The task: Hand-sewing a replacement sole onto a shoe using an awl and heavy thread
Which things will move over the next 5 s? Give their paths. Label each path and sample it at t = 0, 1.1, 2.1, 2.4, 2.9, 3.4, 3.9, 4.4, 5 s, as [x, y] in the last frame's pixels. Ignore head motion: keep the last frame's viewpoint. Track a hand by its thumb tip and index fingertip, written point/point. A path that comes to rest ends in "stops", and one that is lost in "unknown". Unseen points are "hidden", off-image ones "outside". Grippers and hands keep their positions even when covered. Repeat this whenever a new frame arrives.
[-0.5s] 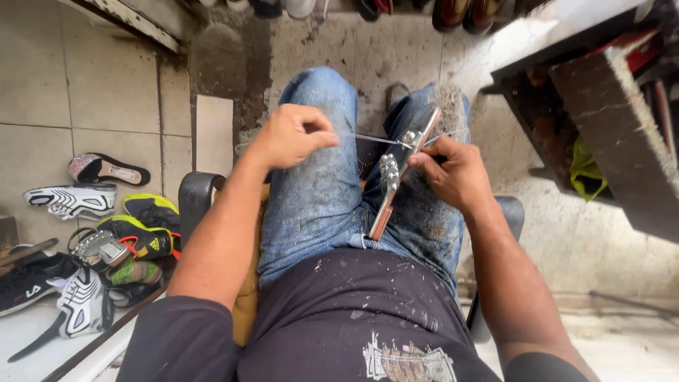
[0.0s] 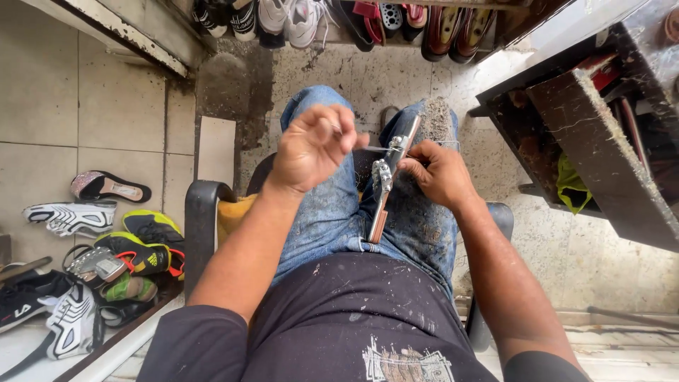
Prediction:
jeweled sandal with brown sole: [392, 177] [390, 181] [373, 176] [372, 174] [375, 178] stops
heavy white thread: [376, 149] [411, 153] [408, 160] [398, 153] [411, 169] [396, 157] [396, 153] [415, 156] [354, 149]
left hand: [329, 124]/[335, 131] [397, 175]/[383, 162] [371, 168]/[368, 141] [371, 167]/[365, 141] [377, 170]/[373, 138] [378, 173]/[369, 141] [390, 65]/[386, 75] [364, 155]/[363, 140] [186, 137]/[186, 160]
right hand: [398, 163]/[412, 160] [396, 161]/[409, 165] [425, 189]/[434, 184] [423, 166]/[423, 163] [429, 220]/[434, 213] [414, 155]/[412, 159] [433, 139]/[428, 131] [451, 172]/[449, 174] [489, 175]/[479, 189]

